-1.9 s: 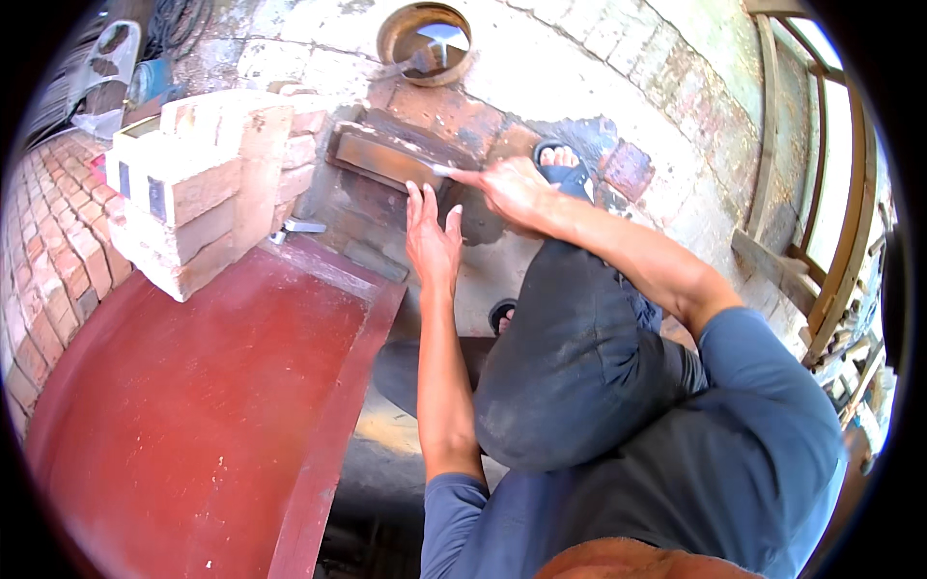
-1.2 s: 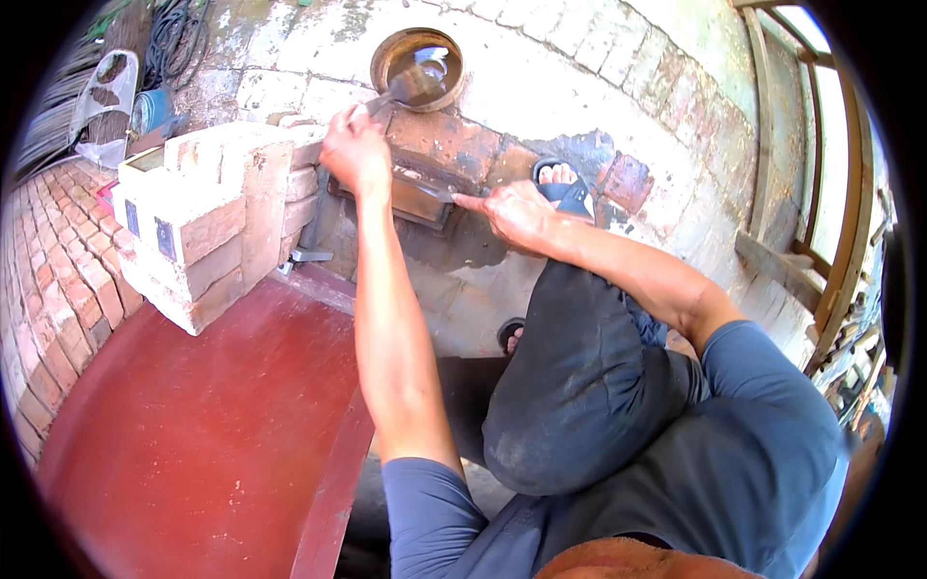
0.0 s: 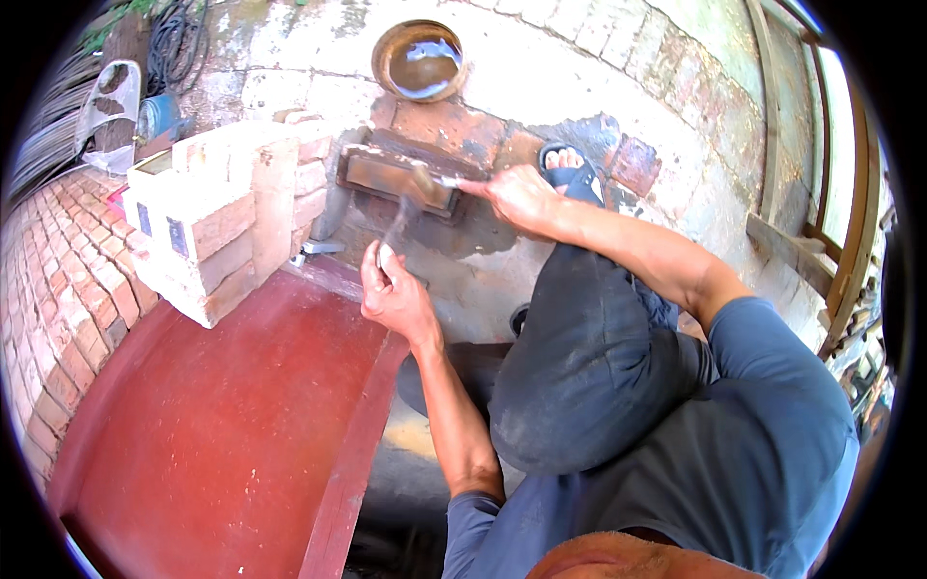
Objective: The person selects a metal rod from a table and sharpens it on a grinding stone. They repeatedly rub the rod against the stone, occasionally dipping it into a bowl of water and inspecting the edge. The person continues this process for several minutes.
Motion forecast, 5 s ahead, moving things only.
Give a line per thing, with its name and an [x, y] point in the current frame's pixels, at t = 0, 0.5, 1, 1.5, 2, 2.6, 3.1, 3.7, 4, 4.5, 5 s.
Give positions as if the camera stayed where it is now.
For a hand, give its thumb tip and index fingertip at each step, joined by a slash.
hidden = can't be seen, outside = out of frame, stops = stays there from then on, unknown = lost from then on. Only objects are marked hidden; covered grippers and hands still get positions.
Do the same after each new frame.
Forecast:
rusty cleaver-style knife: [404, 179] [431, 185] [408, 178] [403, 178] [413, 182] stops
small flat brush: [407, 207] [401, 76] stops
left hand: [379, 251]/[375, 242] [379, 98]/[370, 96] [474, 233]/[439, 205] [477, 227]/[439, 199] [481, 232]/[448, 203] [478, 231]/[446, 200] [474, 227]/[442, 197] [474, 225]/[443, 196] [471, 228]/[440, 198] [471, 224]/[439, 196] [466, 220]/[428, 196]
right hand: [500, 201]/[465, 185] [502, 195]/[465, 176] [492, 194]/[459, 175] [489, 187]/[459, 173] [505, 196]/[477, 184] [502, 194]/[477, 183] [485, 185]/[459, 175] [486, 188]/[460, 173] [502, 192]/[473, 181] stops

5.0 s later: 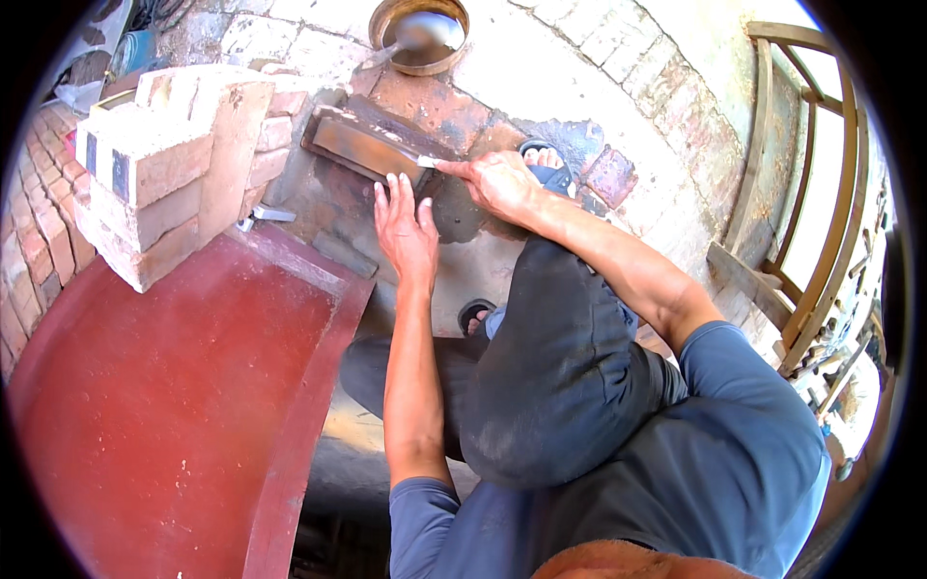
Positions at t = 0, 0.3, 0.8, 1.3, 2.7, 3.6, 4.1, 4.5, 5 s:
left hand: [431, 202]/[395, 171] [408, 189]/[365, 167] [413, 186]/[367, 161] [412, 184]/[372, 156] [407, 197]/[383, 158] stops
right hand: [473, 181]/[445, 163] [473, 183]/[444, 165] [472, 180]/[446, 163] [466, 171]/[435, 154] [463, 163]/[439, 151] [469, 172]/[443, 160] [455, 167]/[434, 155] [462, 168]/[439, 156] [466, 175]/[437, 161]

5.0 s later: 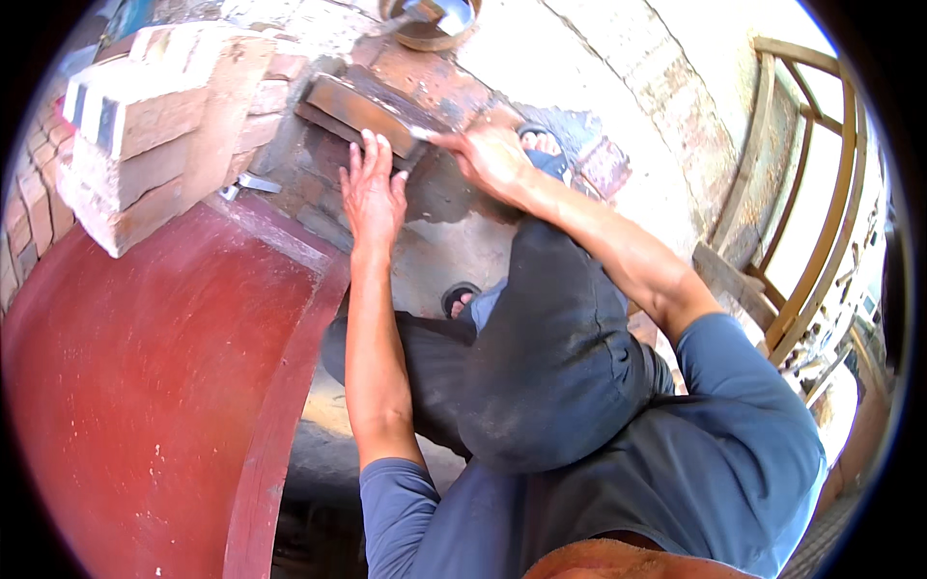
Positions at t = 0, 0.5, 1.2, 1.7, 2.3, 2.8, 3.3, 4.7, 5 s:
right hand: [463, 154]/[434, 138] [450, 142]/[422, 129] [470, 155]/[446, 142] [458, 145]/[433, 131] [466, 147]/[438, 134] [456, 141]/[428, 130] [455, 136]/[428, 126] [464, 154]/[440, 141] [471, 158]/[445, 144]

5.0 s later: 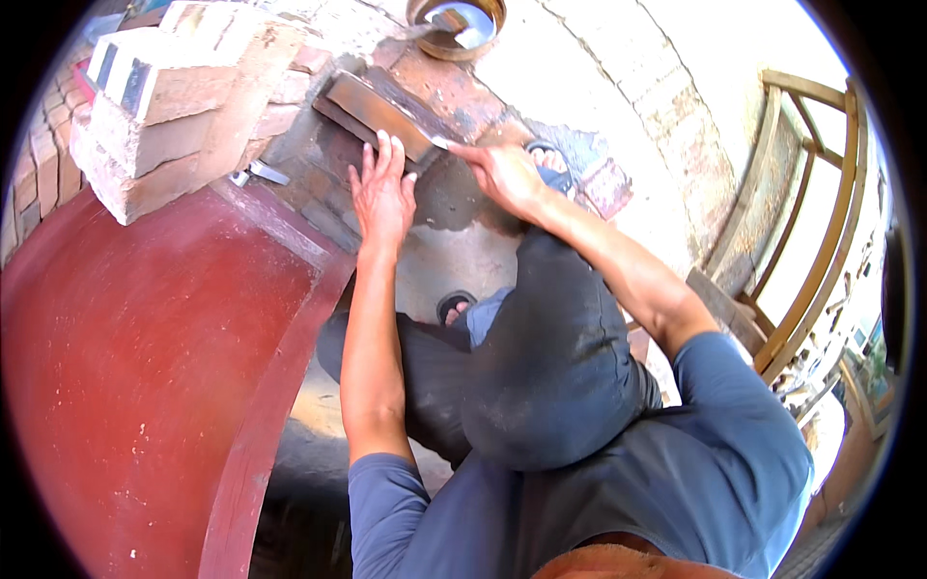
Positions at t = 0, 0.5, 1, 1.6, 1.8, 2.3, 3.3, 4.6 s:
small flat brush: [435, 25] [435, 25] [435, 25] [435, 25] [435, 25] [435, 25] [448, 14] [413, 33]
left hand: [410, 176]/[396, 138] [408, 168]/[392, 132] [408, 167]/[393, 131] [408, 166]/[393, 131] [410, 176]/[396, 140] [409, 171]/[391, 136] [405, 29]/[391, 26] [364, 63]/[365, 63]
right hand: [477, 164]/[453, 148] [452, 140]/[434, 126] [458, 147]/[438, 133] [463, 146]/[443, 132] [477, 164]/[455, 148] [458, 151]/[440, 138] [466, 161]/[440, 137] [475, 165]/[444, 144]

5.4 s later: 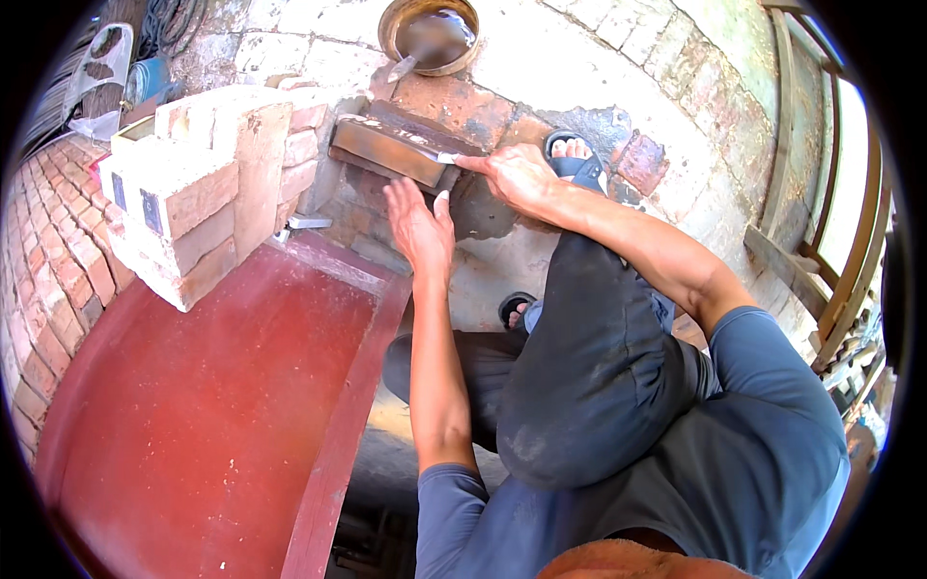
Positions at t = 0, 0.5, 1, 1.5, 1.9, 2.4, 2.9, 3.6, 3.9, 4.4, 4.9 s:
left hand: [445, 195]/[404, 178] [420, 188]/[378, 164] [385, 157]/[344, 135] [480, 225]/[448, 186] [480, 221]/[449, 183] [479, 218]/[452, 180] [480, 214]/[457, 176] [478, 210]/[445, 174] stops
right hand: [496, 174]/[464, 157] [491, 168]/[465, 157] [497, 174]/[475, 162] [505, 180]/[481, 167] [507, 176]/[481, 164] [496, 171]/[472, 159] [490, 170]/[468, 157] [499, 166]/[473, 156] [497, 168]/[471, 156] stops

